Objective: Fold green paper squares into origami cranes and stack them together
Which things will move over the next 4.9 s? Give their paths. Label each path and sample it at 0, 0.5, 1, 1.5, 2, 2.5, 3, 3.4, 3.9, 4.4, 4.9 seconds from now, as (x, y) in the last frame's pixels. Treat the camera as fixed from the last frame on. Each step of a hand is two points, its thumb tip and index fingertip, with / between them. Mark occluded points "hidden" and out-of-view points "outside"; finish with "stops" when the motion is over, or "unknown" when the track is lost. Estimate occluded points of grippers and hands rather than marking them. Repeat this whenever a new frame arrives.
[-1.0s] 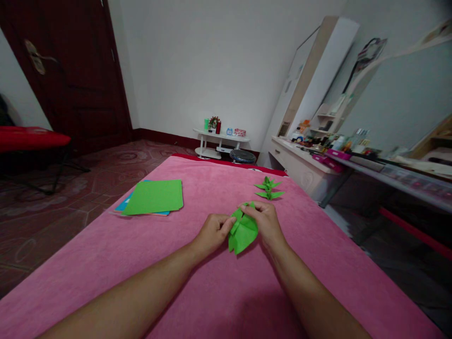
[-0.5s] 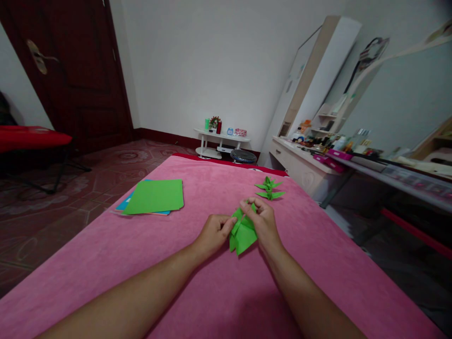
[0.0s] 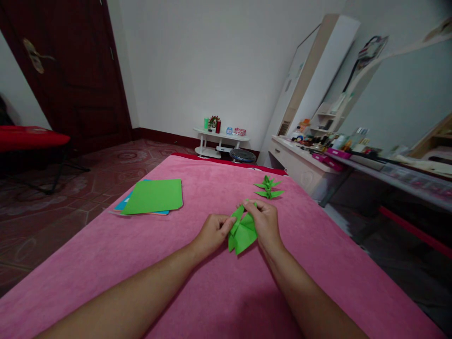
partly folded green origami paper: (242, 232) (232, 211) (230, 211) (226, 207) (229, 211) (232, 217) (233, 219) (233, 217) (237, 222) (230, 208) (231, 222)
left hand: (238, 219)/(231, 236) (226, 205)/(224, 223) (225, 205)/(225, 219) (224, 204)/(229, 207) (228, 210)/(231, 208) (234, 214)/(234, 212) (233, 213)/(234, 211) (233, 211)/(235, 212) (234, 217)/(240, 214) (227, 211)/(232, 209) (229, 219)/(236, 215)
right hand: (245, 202)/(241, 207) (257, 194)/(246, 197) (241, 205)/(238, 208) (241, 207)/(242, 202) (235, 217)/(231, 215) (238, 211)/(242, 215) (239, 212)/(239, 218) (237, 213)/(237, 214) (238, 214)/(238, 213) (242, 203)/(237, 212) (239, 220)/(235, 211)

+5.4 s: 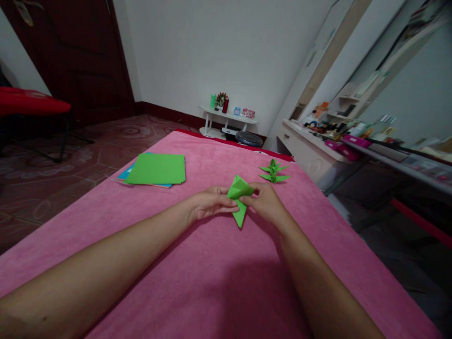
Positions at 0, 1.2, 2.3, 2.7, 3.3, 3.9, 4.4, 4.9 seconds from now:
partly folded green origami paper: (239, 198) (234, 202) (234, 193) (236, 192) (233, 188) (232, 192) stops
left hand: (234, 205)/(242, 194) (235, 212)/(239, 203) (231, 198)/(237, 195) (237, 194)/(239, 199) (235, 187)/(236, 190) (236, 188)/(237, 194) stops
right hand: (243, 198)/(239, 195) (245, 206)/(236, 206) (242, 196)/(246, 202) (242, 196)/(247, 203) (244, 184)/(244, 193) (239, 188)/(244, 192) stops

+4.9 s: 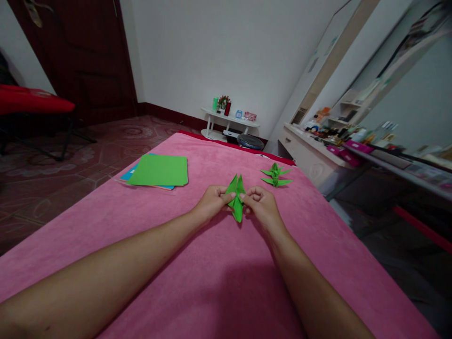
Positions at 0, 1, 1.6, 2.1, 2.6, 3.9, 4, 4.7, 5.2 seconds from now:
partly folded green origami paper: (237, 197) (231, 194) (231, 194) (225, 192) (225, 191) (226, 194) (227, 194) (231, 204) (232, 205)
left hand: (241, 194)/(241, 199) (236, 190)/(236, 195) (236, 196)/(233, 194) (234, 194)/(230, 192) (234, 193)/(230, 192) (234, 189)/(230, 191) (235, 189)/(232, 191) (243, 197)/(239, 200) (244, 201)/(239, 204)

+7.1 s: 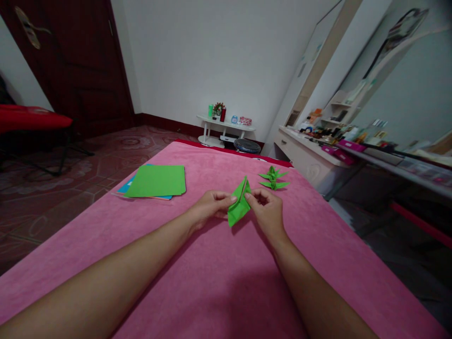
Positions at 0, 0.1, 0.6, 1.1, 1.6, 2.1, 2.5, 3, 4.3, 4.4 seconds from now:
partly folded green origami paper: (239, 203) (238, 204) (239, 206) (239, 210) (242, 213) stops
right hand: (248, 195)/(248, 199) (248, 195)/(248, 200) (244, 197)/(245, 199) (246, 201)/(246, 200) (245, 199)/(248, 203) (242, 204)/(244, 202) (246, 203)/(246, 200) (241, 203)/(245, 201) (245, 203)/(246, 204) (245, 203)/(245, 204)

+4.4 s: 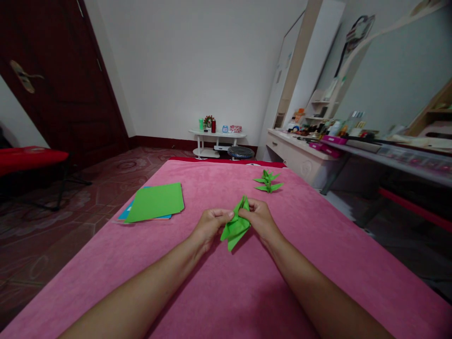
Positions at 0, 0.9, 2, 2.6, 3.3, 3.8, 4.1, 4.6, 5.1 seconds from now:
partly folded green origami paper: (237, 224) (236, 225) (240, 224) (239, 224) (233, 209) (232, 214) (230, 216) (228, 210) (213, 200)
left hand: (236, 214)/(237, 218) (237, 212)/(238, 215) (239, 215)/(239, 216) (239, 218)/(239, 220) (232, 206)/(231, 209) (233, 208)/(232, 213) (235, 211)/(233, 216) (229, 205)/(228, 209) (214, 195)/(214, 198)
right hand: (240, 212)/(241, 212) (238, 209)/(239, 212) (241, 203)/(243, 211) (240, 203)/(242, 210) (240, 205)/(238, 206) (237, 206)/(236, 209) (234, 208)/(234, 211) (233, 208)/(235, 216) (225, 214)/(229, 221)

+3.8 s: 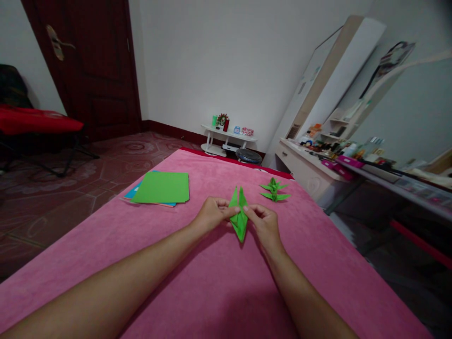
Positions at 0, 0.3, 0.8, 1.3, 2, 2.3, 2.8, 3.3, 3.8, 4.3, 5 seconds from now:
partly folded green origami paper: (239, 215) (237, 217) (235, 210) (222, 197) (229, 201) (228, 202) (229, 204) (232, 206) (224, 202) (225, 202) (220, 200)
left hand: (242, 209)/(238, 214) (243, 213)/(239, 217) (239, 205)/(236, 209) (224, 193)/(223, 195) (230, 199)/(229, 198) (229, 200)/(229, 199) (231, 202)/(232, 201) (232, 203)/(234, 204) (225, 197)/(225, 197) (229, 200)/(228, 201) (222, 195)/(220, 197)
right hand: (246, 208)/(243, 211) (243, 209)/(242, 213) (241, 210)/(242, 218) (233, 213)/(234, 221) (233, 213)/(233, 217) (235, 212)/(233, 219) (232, 212)/(232, 221) (232, 217)/(234, 216) (234, 211)/(228, 217) (230, 215)/(230, 225) (225, 221)/(227, 231)

